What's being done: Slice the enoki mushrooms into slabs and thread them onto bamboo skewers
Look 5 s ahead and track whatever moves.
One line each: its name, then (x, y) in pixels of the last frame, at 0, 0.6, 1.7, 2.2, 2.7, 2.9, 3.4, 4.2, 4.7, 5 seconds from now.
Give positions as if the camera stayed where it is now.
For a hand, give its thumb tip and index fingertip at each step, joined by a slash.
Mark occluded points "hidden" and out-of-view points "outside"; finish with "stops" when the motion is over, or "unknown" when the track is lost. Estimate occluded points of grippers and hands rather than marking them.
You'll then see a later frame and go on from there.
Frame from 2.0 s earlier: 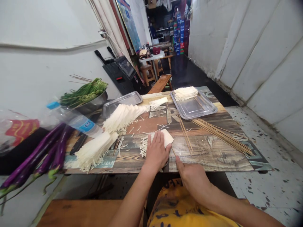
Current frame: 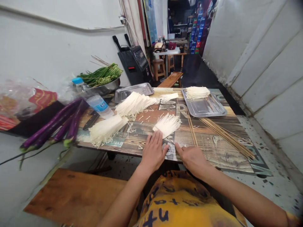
bamboo skewer: (171, 143) (175, 146) (171, 141) (169, 140) (168, 139) (168, 138) (168, 138) (167, 137) (166, 136) (171, 142)
right hand: (183, 152)/(176, 144) (194, 162)/(184, 152) (186, 153)/(174, 143) (182, 151)/(172, 141) (181, 149)/(172, 140) (180, 148)/(171, 139) (178, 147)/(170, 138) (174, 143)/(170, 139) (173, 142)/(169, 138) (182, 149)/(176, 143)

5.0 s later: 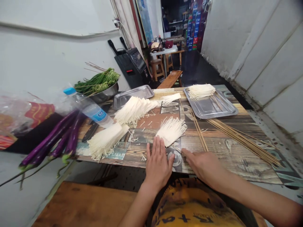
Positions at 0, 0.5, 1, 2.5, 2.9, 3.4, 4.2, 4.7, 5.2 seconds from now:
enoki mushroom slab: (171, 131) (170, 130) (170, 130) (169, 129) (165, 128) (158, 126) (170, 139) stops
bamboo skewer: (178, 150) (178, 151) (177, 149) (176, 146) (174, 145) (175, 131) (183, 146) (182, 146) (183, 149)
right hand: (191, 159)/(183, 151) (200, 167)/(185, 154) (199, 164)/(184, 151) (191, 159)/(179, 147) (188, 156)/(177, 146) (188, 141)/(178, 135) (194, 161)/(186, 148) (190, 157)/(182, 146) (195, 162)/(185, 150)

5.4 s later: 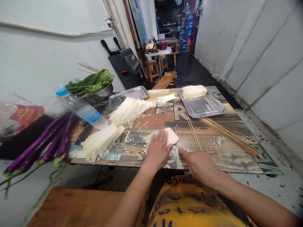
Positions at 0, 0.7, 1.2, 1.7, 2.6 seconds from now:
bamboo skewer: (177, 146) (177, 146) (176, 145) (176, 143) (168, 149)
left hand: (171, 144)/(167, 133) (171, 144)/(167, 133) (171, 144)/(167, 132) (172, 143)/(167, 132) (151, 152)/(149, 141)
right hand: (188, 158)/(180, 149) (189, 161)/(179, 148) (186, 158)/(178, 146) (182, 151)/(177, 143) (177, 157)/(170, 150)

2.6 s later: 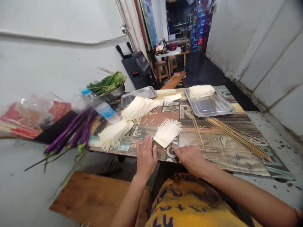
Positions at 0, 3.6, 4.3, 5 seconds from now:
enoki mushroom slab: (167, 132) (199, 90) stops
right hand: (180, 153)/(173, 146) (210, 95)/(214, 93) unknown

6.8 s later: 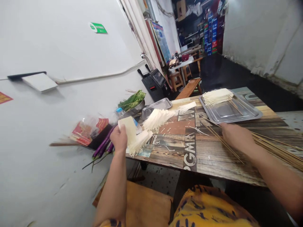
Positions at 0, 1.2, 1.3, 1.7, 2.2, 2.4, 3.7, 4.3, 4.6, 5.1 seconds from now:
enoki mushroom slab: (128, 130) (182, 142) (182, 142) (182, 143) (179, 145) (182, 142) hidden (182, 143) stops
bamboo skewer: hidden hidden (208, 164) (215, 158) (215, 161) (215, 162) (201, 158) (200, 157) (199, 156) (197, 155)
left hand: (124, 126)/(125, 126) (186, 141)/(181, 133) (186, 141)/(182, 134) (186, 142)/(183, 134) (162, 137)/(160, 130) (184, 142)/(179, 132) unknown

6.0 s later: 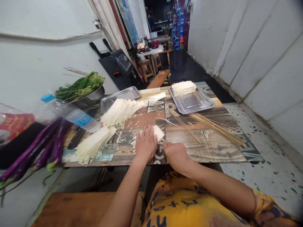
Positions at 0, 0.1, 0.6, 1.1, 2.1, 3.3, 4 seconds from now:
enoki mushroom slab: (152, 136) (152, 136) (152, 135) (152, 135) (151, 133) (157, 127) (157, 128)
bamboo skewer: (163, 141) (164, 142) (170, 152) (168, 151) (163, 142) (167, 149) (164, 144)
left hand: (155, 136)/(154, 127) (155, 136)/(154, 127) (156, 135)/(153, 127) (156, 136)/(153, 127) (154, 133)/(152, 124) (159, 147)/(153, 135) (155, 146)/(150, 134)
right hand: (168, 148)/(165, 144) (171, 151)/(167, 145) (185, 170)/(175, 158) (182, 169)/(172, 156) (169, 149)/(164, 149) (184, 163)/(174, 154) (178, 154)/(168, 145)

